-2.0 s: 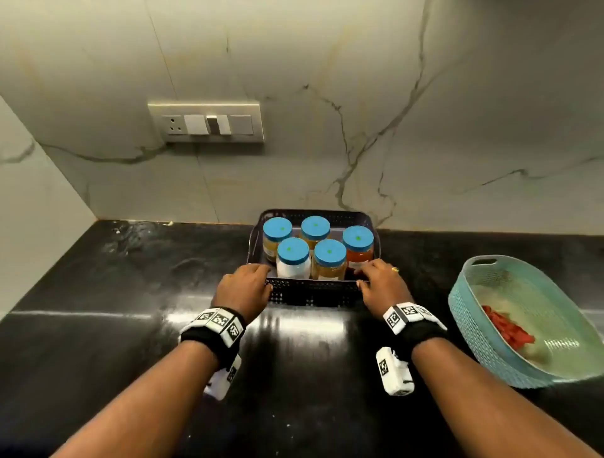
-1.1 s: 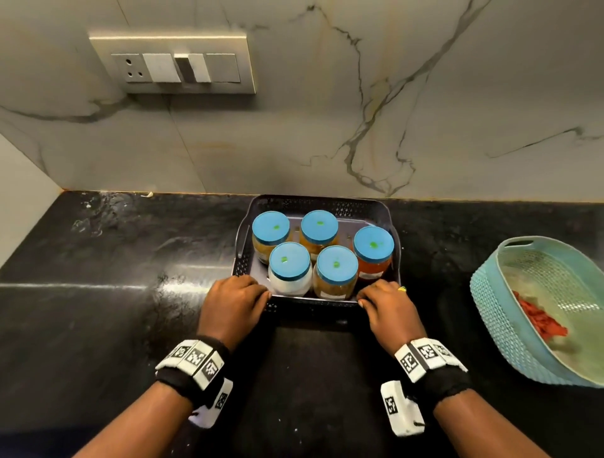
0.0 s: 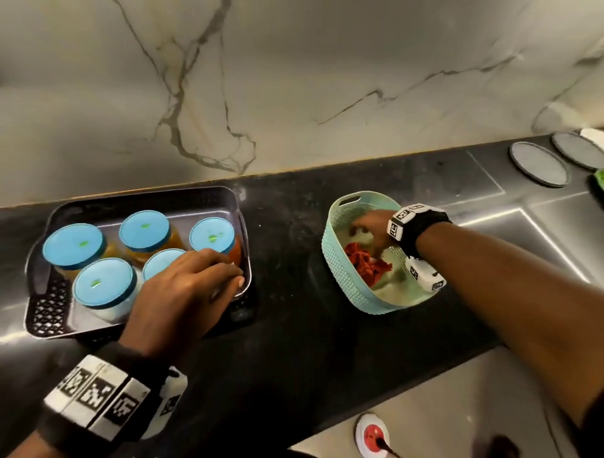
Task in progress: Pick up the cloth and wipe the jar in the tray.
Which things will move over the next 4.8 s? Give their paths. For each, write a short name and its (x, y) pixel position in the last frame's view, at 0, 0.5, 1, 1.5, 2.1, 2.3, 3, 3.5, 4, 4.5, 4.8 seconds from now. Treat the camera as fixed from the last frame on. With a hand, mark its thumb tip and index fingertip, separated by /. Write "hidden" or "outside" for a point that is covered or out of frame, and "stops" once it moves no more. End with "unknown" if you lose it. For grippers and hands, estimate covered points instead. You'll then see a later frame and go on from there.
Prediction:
red-orange cloth: (366, 263) (369, 271) (365, 204) (177, 286) (121, 299) (111, 288) (36, 284) (89, 288) (88, 304) outside outside
salt jar with blue lid: (108, 291) (108, 291) (108, 291) (108, 291) (108, 291) (108, 291) (89, 314) (77, 329) (90, 328) outside outside
left hand: (237, 286)/(236, 278) (206, 288)/(206, 281) (82, 311)/(62, 289) (70, 343)/(58, 311) (46, 359)/(15, 315) (42, 353)/(41, 302) (87, 296)/(77, 275) (87, 363)/(41, 326) (110, 345)/(56, 310) outside outside
right hand: (374, 260)/(352, 234) (374, 260)/(366, 265) (372, 213)/(376, 196) (211, 284)/(187, 254) (167, 277)/(132, 272) (164, 270)/(132, 262) (78, 280)/(57, 274) (110, 295)/(118, 265) (117, 305)/(115, 282) (6, 272)/(22, 234) outside

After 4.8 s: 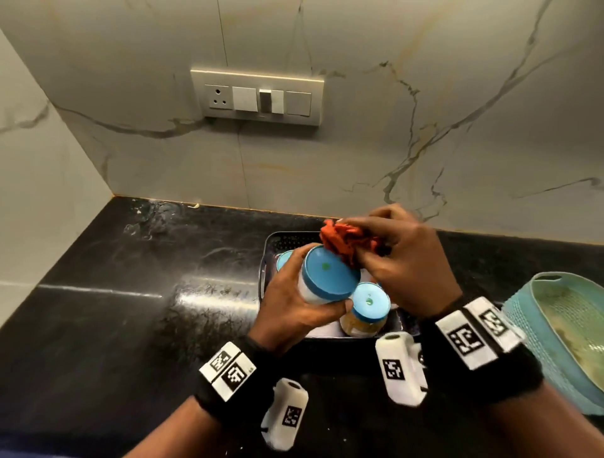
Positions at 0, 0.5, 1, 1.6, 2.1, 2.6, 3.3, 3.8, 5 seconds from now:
red-orange cloth: (345, 239) (355, 280) (388, 269) (377, 263) (375, 283) (390, 289) (401, 265) (397, 306) (430, 266)
salt jar with blue lid: (326, 278) (330, 282) (350, 286) (356, 291) (352, 286) (357, 288) (373, 288) (361, 272) (341, 284)
left hand: (350, 302)/(325, 248) (359, 311)/(335, 251) (384, 320)/(362, 255) (403, 317)/(389, 254) (405, 315)/(391, 250) (414, 325)/(398, 254) (427, 328)/(409, 261) (418, 327)/(395, 252) (374, 281)/(356, 247)
right hand: (357, 247)/(340, 221) (375, 290)/(356, 272) (405, 276)/(385, 261) (397, 273)/(378, 261) (408, 292)/(383, 279) (410, 294)/(392, 283) (420, 274)/(399, 261) (420, 314)/(401, 304) (430, 274)/(424, 258)

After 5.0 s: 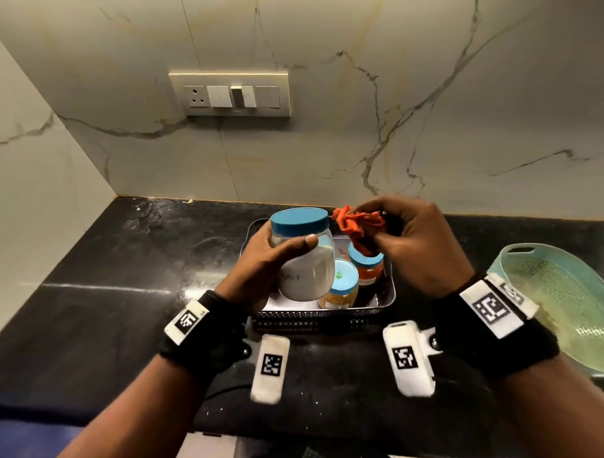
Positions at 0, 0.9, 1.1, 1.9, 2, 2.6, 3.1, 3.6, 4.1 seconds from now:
red-orange cloth: (358, 225) (314, 209) (300, 235) (308, 221) (306, 223) (312, 206) (311, 211) (314, 199) (306, 203)
salt jar with blue lid: (303, 256) (306, 243) (293, 231) (286, 229) (287, 228) (294, 232) (294, 233) (289, 228) (283, 231)
left hand: (312, 241)/(306, 217) (301, 213)/(321, 211) (298, 207)/(323, 207) (292, 204)/(310, 201) (293, 205)/(309, 202) (298, 207)/(312, 207) (296, 211)/(311, 210) (288, 198)/(298, 195) (283, 207)/(302, 208)
right hand: (361, 232)/(350, 217) (327, 220)/(314, 200) (315, 239)/(299, 234) (305, 251)/(300, 229) (311, 244)/(303, 226) (316, 233)/(309, 187) (324, 230)/(310, 202) (320, 214)/(306, 194) (313, 238)/(293, 195)

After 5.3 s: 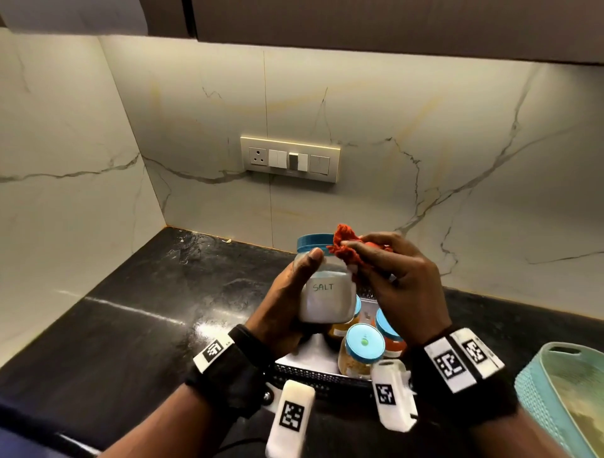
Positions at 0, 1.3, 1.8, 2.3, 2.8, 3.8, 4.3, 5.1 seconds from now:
red-orange cloth: (348, 246) (346, 253) (347, 254) (350, 254) (340, 263) (329, 281) (360, 258) (355, 256)
salt jar with blue lid: (325, 280) (321, 277) (321, 276) (318, 270) (324, 278) (317, 265) (328, 268) (331, 266)
left hand: (321, 252)/(337, 262) (320, 251)/(329, 256) (317, 248)/(330, 255) (311, 243)/(336, 254) (321, 252)/(337, 259) (316, 241)/(334, 253) (315, 238)/(335, 253) (343, 251)/(346, 252)
right hand: (354, 264)/(349, 243) (347, 267)/(342, 250) (349, 268)/(346, 251) (346, 273)/(346, 251) (342, 284)/(335, 260) (337, 295)/(328, 279) (354, 270)/(358, 248) (357, 279)/(351, 240)

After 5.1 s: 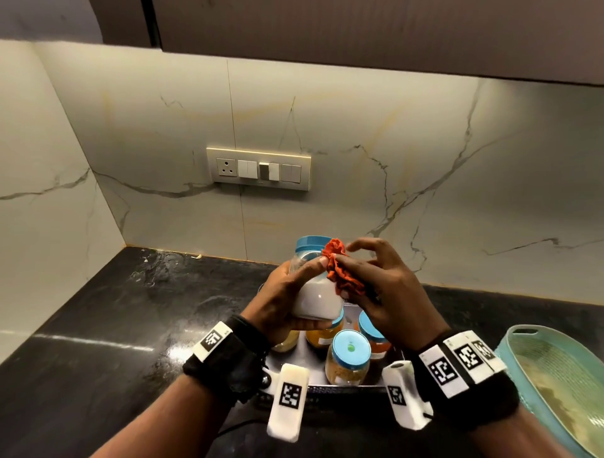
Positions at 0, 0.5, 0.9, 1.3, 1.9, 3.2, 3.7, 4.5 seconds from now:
red-orange cloth: (340, 266) (325, 295) (323, 298) (346, 255) (369, 266) (350, 260) (359, 254) (350, 265)
salt jar with blue lid: (316, 279) (318, 268) (317, 265) (320, 259) (321, 280) (325, 270) (330, 272) (326, 279)
left hand: (328, 263)/(329, 262) (327, 250)/(333, 255) (317, 246)/(338, 262) (324, 249)/(338, 249) (323, 262)/(331, 262) (324, 254)/(328, 248) (330, 256)/(335, 253) (327, 261)/(336, 262)
right hand: (344, 289)/(336, 250) (345, 315)/(324, 291) (347, 308)/(327, 294) (356, 273)/(348, 250) (361, 272)/(363, 243) (361, 264)/(352, 248) (350, 263)/(357, 260) (347, 275)/(342, 251)

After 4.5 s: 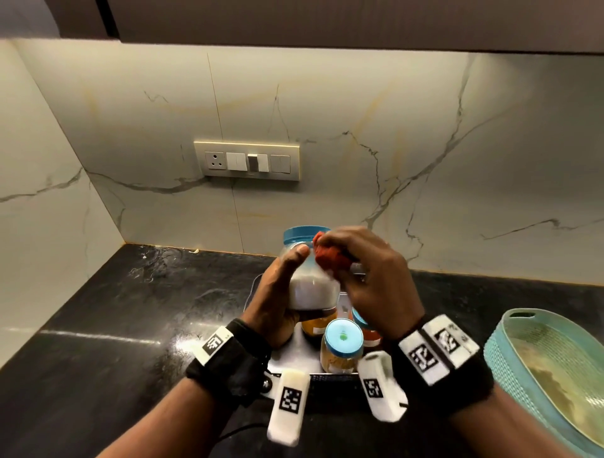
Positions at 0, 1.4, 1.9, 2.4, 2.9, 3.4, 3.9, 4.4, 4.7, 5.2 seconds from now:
red-orange cloth: (330, 255) (350, 247) (331, 271) (316, 299) (326, 280) (327, 269) (307, 281) (303, 252) (331, 264) (335, 266)
salt jar with blue lid: (311, 269) (311, 256) (311, 257) (303, 264) (307, 250) (310, 266) (299, 258) (301, 266) (285, 257) (297, 276)
left hand: (309, 251)/(321, 252) (305, 247)/(333, 246) (312, 241)/(314, 229) (299, 254)/(323, 246) (287, 234)/(316, 233) (315, 262)/(331, 247) (298, 253)/(323, 247) (297, 248)/(315, 242) (271, 247)/(304, 239) (309, 254)/(313, 245)
right hand: (328, 265)/(322, 241) (346, 261)/(343, 233) (336, 291)/(324, 274) (327, 313)/(313, 299) (337, 298)/(322, 281) (333, 284)/(322, 265) (322, 299)/(303, 280) (312, 276)/(299, 245) (318, 277)/(318, 249) (325, 276)/(321, 252)

